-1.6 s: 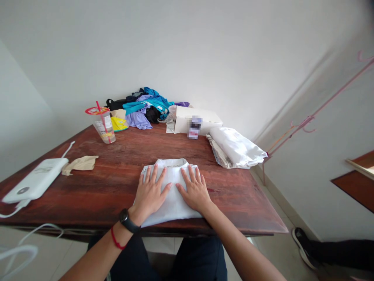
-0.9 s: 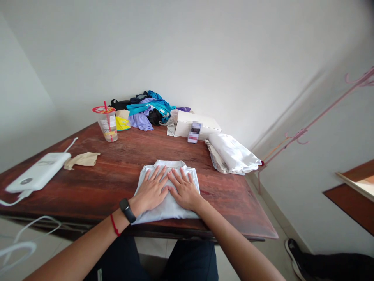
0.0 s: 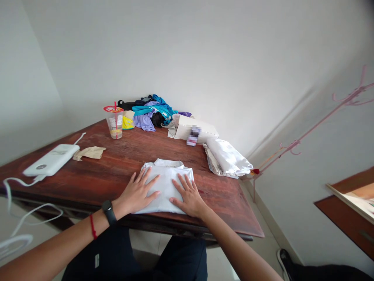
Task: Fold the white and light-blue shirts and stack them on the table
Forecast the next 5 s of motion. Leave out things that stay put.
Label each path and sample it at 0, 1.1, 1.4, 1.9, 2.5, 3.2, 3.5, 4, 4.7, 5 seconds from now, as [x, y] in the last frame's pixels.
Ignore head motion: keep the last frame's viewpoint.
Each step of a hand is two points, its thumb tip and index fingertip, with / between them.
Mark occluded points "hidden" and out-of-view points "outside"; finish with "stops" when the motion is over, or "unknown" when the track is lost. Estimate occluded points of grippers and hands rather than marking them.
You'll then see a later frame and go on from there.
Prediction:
folded light-blue shirt: [165, 187] [167, 173] [167, 174] [168, 170] [157, 150] [146, 141] stops
left hand: [157, 192]/[160, 177] [172, 173]/[177, 161] [168, 175]/[175, 163] [168, 197]/[181, 176] [158, 162]/[162, 154] [152, 152]/[150, 142] [166, 166]/[170, 161] [169, 168]/[172, 168] [159, 155]/[159, 147] [159, 154]/[161, 149]
right hand: [171, 201]/[173, 181] [167, 176]/[165, 162] [178, 163]/[173, 163] [181, 162]/[177, 164] [186, 158]/[182, 160] [177, 165]/[174, 167] stops

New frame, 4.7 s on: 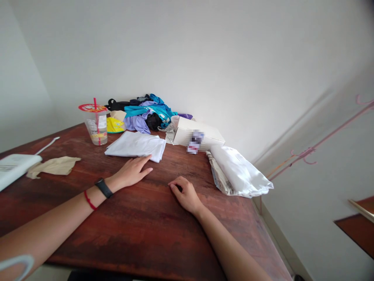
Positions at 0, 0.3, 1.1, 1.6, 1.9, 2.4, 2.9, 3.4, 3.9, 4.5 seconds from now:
left hand: [151, 168]/[152, 156] [152, 167]/[155, 159] [157, 196]/[168, 209] [163, 199]/[181, 188] [160, 235]/[187, 211] [162, 237]/[189, 227] [168, 213]/[182, 189] [168, 221]/[188, 214] [168, 207]/[185, 191] [163, 190]/[172, 183]
right hand: [172, 185]/[168, 188] [171, 185]/[168, 189] [172, 186]/[169, 189] [171, 188]/[169, 182] [164, 205]/[163, 179] [157, 211]/[157, 188] [184, 191]/[170, 176] [151, 226]/[148, 203] [159, 205]/[163, 182] [218, 162]/[231, 163]

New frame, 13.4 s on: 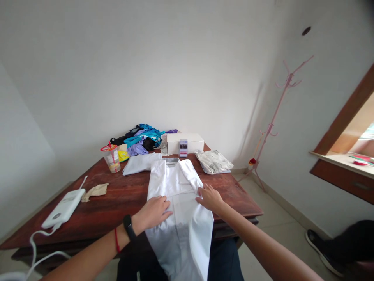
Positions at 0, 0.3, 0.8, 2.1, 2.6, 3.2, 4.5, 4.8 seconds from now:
white long-sleeved shirt: [180, 208] [177, 208] [165, 213] [169, 206] [169, 208] [182, 212] [184, 211] [185, 207]
left hand: [171, 212]/[167, 211] [158, 202]/[152, 210] [133, 204]/[127, 214] [113, 185]/[115, 179] [141, 204]/[147, 191] [121, 189]/[124, 183] [188, 178]/[184, 176] [184, 171]/[178, 172]
right hand: [198, 198]/[199, 195] [200, 199]/[198, 196] [194, 210]/[202, 214] [200, 197]/[198, 184] [202, 190]/[196, 188] [264, 194]/[268, 192] [194, 180]/[194, 178] [195, 174]/[196, 176]

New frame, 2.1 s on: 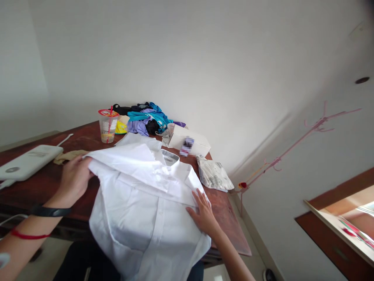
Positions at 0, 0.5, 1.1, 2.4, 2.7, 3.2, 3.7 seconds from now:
white long-sleeved shirt: [153, 207] [153, 210] [165, 221] [167, 218] [170, 215] [166, 210] [165, 210]
left hand: [97, 158]/[103, 151] [123, 195]/[135, 182] [105, 167]/[111, 160] [183, 182]/[179, 177] [182, 173]/[175, 171] [176, 163]/[176, 157] [173, 215]/[181, 198]
right hand: [189, 208]/[191, 192] [196, 203]/[189, 198] [261, 234]/[265, 234] [189, 186]/[188, 184] [192, 181]/[193, 183] [187, 170]/[187, 165] [207, 240]/[202, 210]

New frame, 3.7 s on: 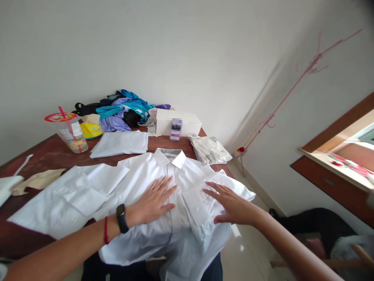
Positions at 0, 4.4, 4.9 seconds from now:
white long-sleeved shirt: [164, 205] [154, 215] [161, 209]
left hand: [174, 207]/[179, 187] [171, 248]/[189, 218] [204, 183]/[203, 172]
right hand: [213, 218]/[202, 192] outside [360, 171]/outside

